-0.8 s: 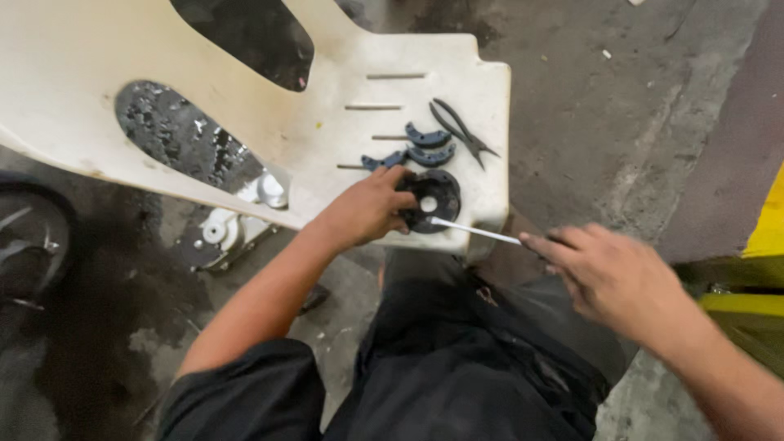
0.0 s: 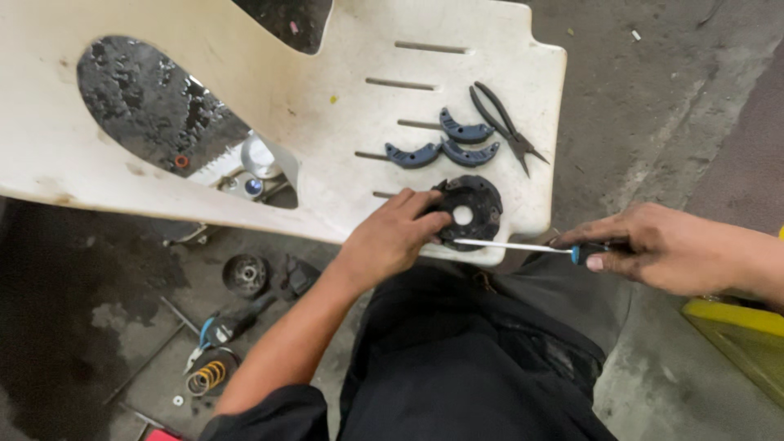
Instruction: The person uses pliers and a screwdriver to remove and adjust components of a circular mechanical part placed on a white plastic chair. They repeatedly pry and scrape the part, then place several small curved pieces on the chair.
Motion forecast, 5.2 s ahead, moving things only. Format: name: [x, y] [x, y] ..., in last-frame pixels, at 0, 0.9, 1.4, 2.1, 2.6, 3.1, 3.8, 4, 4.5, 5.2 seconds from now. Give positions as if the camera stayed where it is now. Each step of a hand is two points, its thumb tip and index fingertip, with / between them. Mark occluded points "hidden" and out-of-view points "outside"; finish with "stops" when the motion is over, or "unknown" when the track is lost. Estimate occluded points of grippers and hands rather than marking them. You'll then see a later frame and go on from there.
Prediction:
black circular clutch assembly: [466, 213] [466, 211] [462, 222] [460, 215] [440, 212] [429, 211] stops
screwdriver with black and blue handle: [548, 249] [543, 253] [541, 266] [573, 268] [551, 295] [520, 301] [524, 299] [527, 297] [525, 302] [516, 303]
left hand: [432, 240]/[448, 217] [434, 243]/[450, 214] [450, 264]/[442, 226] [444, 248]/[446, 215] [458, 260]/[447, 233] [450, 255]/[435, 232] [454, 262]/[438, 235] [446, 258]/[435, 232] [445, 254]/[431, 227] [446, 261]/[433, 233]
right hand: [588, 261]/[561, 241] [597, 285]/[552, 245] [571, 288]/[541, 259] [595, 314]/[591, 274] [567, 345]/[570, 303] [546, 345]/[535, 303] [547, 341]/[534, 298] [551, 341]/[541, 299] [546, 353]/[542, 303] [541, 345]/[530, 304]

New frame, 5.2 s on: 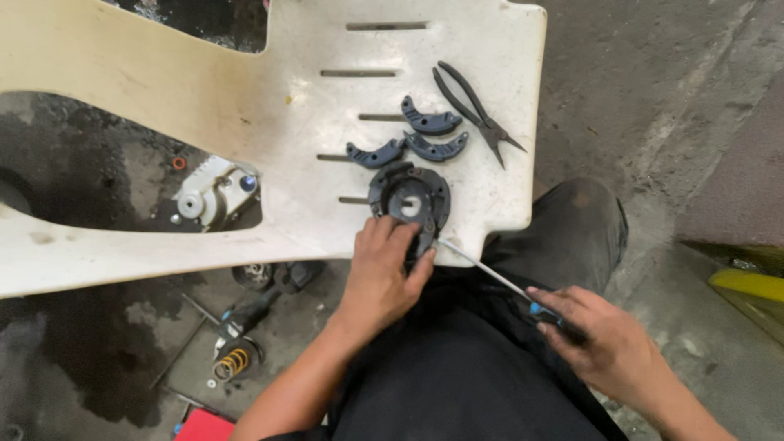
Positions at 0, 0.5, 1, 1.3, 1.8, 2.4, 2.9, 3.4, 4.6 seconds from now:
black circular clutch assembly: [409, 205] [473, 226] [501, 193] [499, 194] [500, 194] [498, 192] [500, 189] [502, 190] [506, 191]
screwdriver with black and blue handle: [514, 289] [571, 328] [569, 311] [563, 312] [557, 322] [576, 311] [617, 258] [615, 248] [615, 235]
left hand: [431, 256]/[416, 226] [481, 290]/[474, 254] [493, 256]/[498, 218] [492, 255]/[496, 220] [494, 256]/[496, 221] [501, 252]/[494, 219] [500, 247]/[496, 216] [501, 249]/[500, 215] [490, 240]/[489, 213]
right hand: [540, 332]/[530, 289] [592, 370]/[590, 324] [575, 353]/[577, 313] [573, 358]/[571, 318] [568, 358]/[568, 321] [581, 363]/[586, 320] [700, 332]/[646, 268] [696, 309]/[638, 247] [675, 261]/[627, 228]

